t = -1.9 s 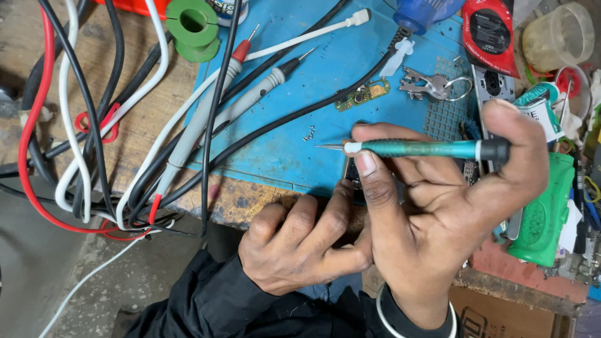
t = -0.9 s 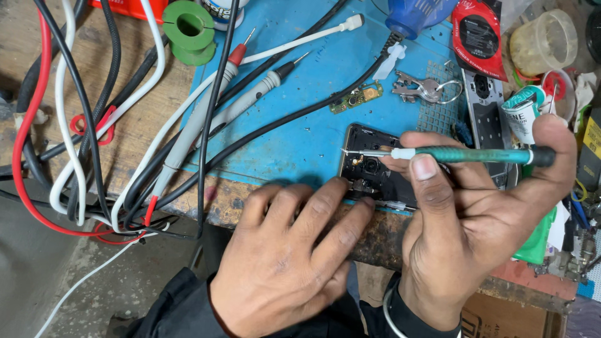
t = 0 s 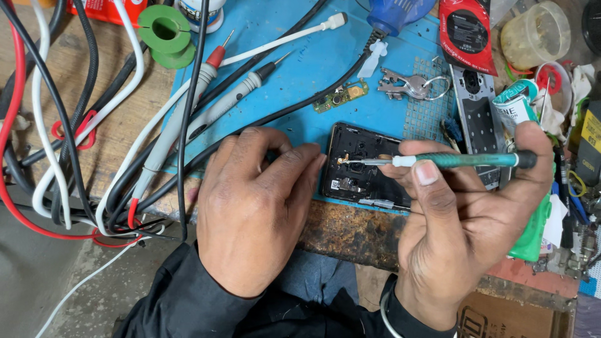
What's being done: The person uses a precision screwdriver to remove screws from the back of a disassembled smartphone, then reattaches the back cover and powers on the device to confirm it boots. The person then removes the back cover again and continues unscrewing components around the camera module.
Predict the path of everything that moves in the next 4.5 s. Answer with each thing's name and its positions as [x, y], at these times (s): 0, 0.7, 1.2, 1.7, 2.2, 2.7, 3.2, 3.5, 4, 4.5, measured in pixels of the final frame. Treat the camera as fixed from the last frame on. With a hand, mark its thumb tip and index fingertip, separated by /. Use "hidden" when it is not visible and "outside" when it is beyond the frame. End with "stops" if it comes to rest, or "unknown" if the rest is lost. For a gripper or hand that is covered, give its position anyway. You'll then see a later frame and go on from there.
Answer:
green precision screwdriver: [438, 161] [415, 165] [423, 169] [419, 169] [419, 168] [468, 150] [471, 153] [475, 153] stops
left hand: [316, 167]/[312, 147] [322, 185]/[321, 163] [320, 180]/[317, 156] [318, 180]/[317, 156] [316, 180]/[319, 153] [312, 169]/[312, 143] [310, 165]/[307, 134] [334, 194]/[344, 142] [346, 202]/[354, 143] [359, 198]/[356, 145]
right hand: [429, 161]/[517, 129] [403, 168]/[489, 127] [401, 169]/[510, 137] [393, 171]/[500, 139] [393, 169]/[506, 135] [432, 161]/[548, 147] [434, 156]/[552, 143] [440, 156]/[572, 137] [443, 149]/[567, 144] [439, 152]/[563, 142]

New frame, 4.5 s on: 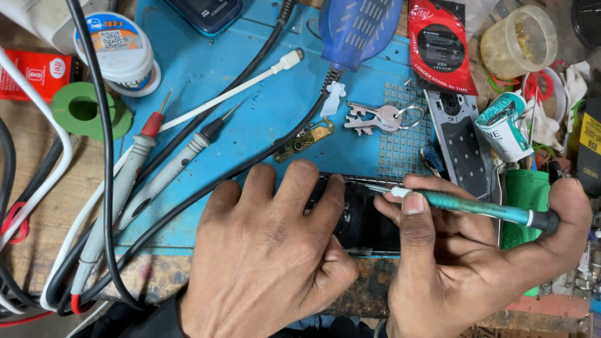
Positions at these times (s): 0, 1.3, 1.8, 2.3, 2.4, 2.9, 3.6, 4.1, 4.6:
green precision screwdriver: [454, 204] [478, 206] [545, 222] [381, 216] [377, 215] [370, 214] stops
black smartphone with exposed back: [366, 216] [379, 218] [385, 226] outside outside outside outside outside outside
left hand: [333, 247]/[326, 186] [362, 267]/[352, 178] [363, 266]/[363, 175] outside outside outside outside outside outside
right hand: [418, 190]/[557, 178] [497, 231]/[517, 254] [550, 258]/[577, 277] [392, 235]/[412, 228] [389, 235]/[412, 221] outside/[343, 324] outside/[342, 327] outside outside/[342, 335]

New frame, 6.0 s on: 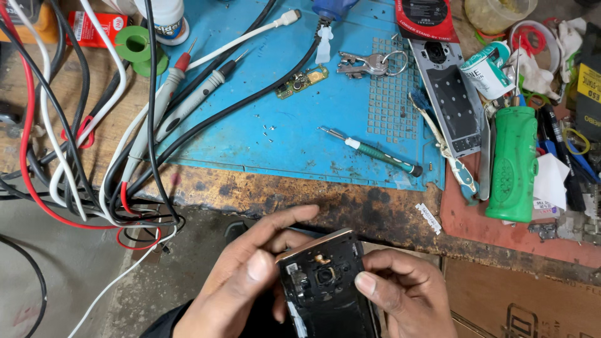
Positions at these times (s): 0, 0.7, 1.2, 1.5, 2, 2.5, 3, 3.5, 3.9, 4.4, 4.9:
black smartphone with exposed back: [331, 296] [308, 298] [290, 265] [298, 263] [318, 237] [324, 194] [329, 194] [334, 196] stops
left hand: [288, 275]/[314, 221] [308, 322]/[310, 297] [277, 246]/[288, 210] [291, 243]/[293, 208] [320, 206]/[315, 180] [332, 162]/[330, 143] [340, 166]/[331, 148] [347, 168]/[335, 157] [348, 165]/[336, 159] [348, 166]/[338, 155] [347, 165]/[339, 154]
right hand: [369, 277]/[362, 268] [331, 287]/[324, 284] [335, 291]/[351, 270] [343, 290]/[356, 265] [361, 258]/[369, 229] [362, 221]/[375, 190] [363, 222]/[375, 195] [372, 222]/[384, 196] stops

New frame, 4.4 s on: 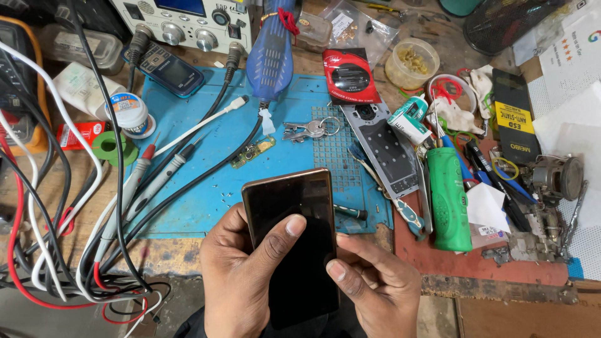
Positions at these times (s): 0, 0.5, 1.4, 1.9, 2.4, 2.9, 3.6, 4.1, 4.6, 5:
black smartphone with exposed back: [295, 249] [295, 247] [294, 248] [294, 248] [258, 266] [263, 265] [278, 289] [288, 305] [330, 259] [302, 287]
left hand: [294, 223]/[286, 214] [293, 222]/[288, 213] [292, 223]/[287, 216] [293, 223]/[287, 214] [249, 246]/[246, 217] [255, 246]/[253, 217] [204, 326]/[217, 320] [241, 301]/[239, 244] [259, 286]/[240, 225] [277, 283]/[278, 246]
right hand: [336, 269]/[344, 240] [335, 266]/[343, 239] [336, 266]/[343, 239] [334, 266]/[342, 238] [435, 319]/[494, 298] [432, 308]/[493, 285] [329, 336]/[321, 317] [348, 305]/[350, 294] [351, 290]/[347, 280] [375, 317]/[373, 297]

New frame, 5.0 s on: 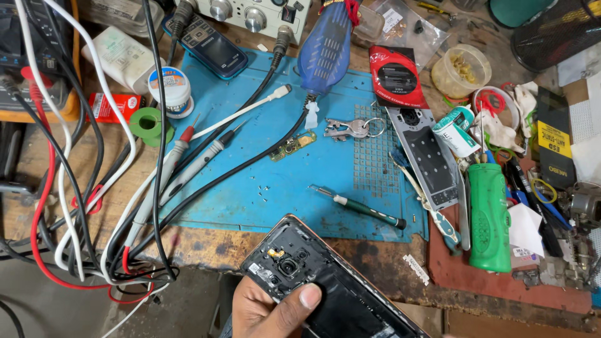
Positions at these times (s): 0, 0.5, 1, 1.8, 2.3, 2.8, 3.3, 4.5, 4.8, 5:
black smartphone with exposed back: [331, 294] [323, 311] [323, 316] [328, 318] [329, 324] [337, 327] [337, 321] [331, 318] [333, 314] [343, 317]
left hand: [309, 289]/[305, 248] [327, 311]/[330, 266] [339, 313]/[340, 275] [344, 319]/[350, 274] [351, 321]/[346, 278] [361, 325]/[355, 284] [340, 321]/[351, 281] [339, 316]/[353, 280] [311, 298]/[342, 267] [310, 286]/[350, 264]
right hand: [391, 327]/[392, 308] [371, 310]/[367, 284] [368, 313]/[369, 296] [373, 326]/[375, 301] [380, 318]/[374, 295] [386, 306]/[387, 288] [385, 317]/[384, 278] [392, 328]/[389, 271] outside outside/[352, 323]

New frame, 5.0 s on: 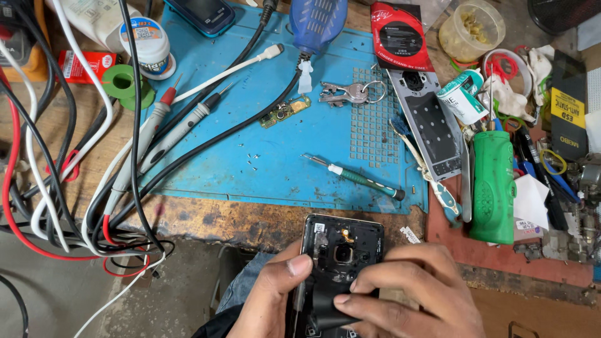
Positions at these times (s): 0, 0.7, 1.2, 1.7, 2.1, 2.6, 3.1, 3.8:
black smartphone with exposed back: [336, 288] [347, 296] [341, 290] [339, 307] [341, 312] [334, 310] [337, 313] [318, 296]
left hand: [302, 257]/[345, 237] [313, 284]/[361, 244] [324, 268]/[352, 233] [356, 306]/[362, 263] [356, 316]/[363, 267] [349, 311]/[355, 264] [355, 309]/[360, 267] [329, 291]/[335, 260]
right hand: [346, 322]/[345, 293] [381, 249]/[394, 212] [421, 267]/[411, 234] [388, 309]/[387, 294] [393, 310]/[390, 294] [380, 314]/[381, 291] [379, 305]/[379, 285] [388, 279]/[376, 240]

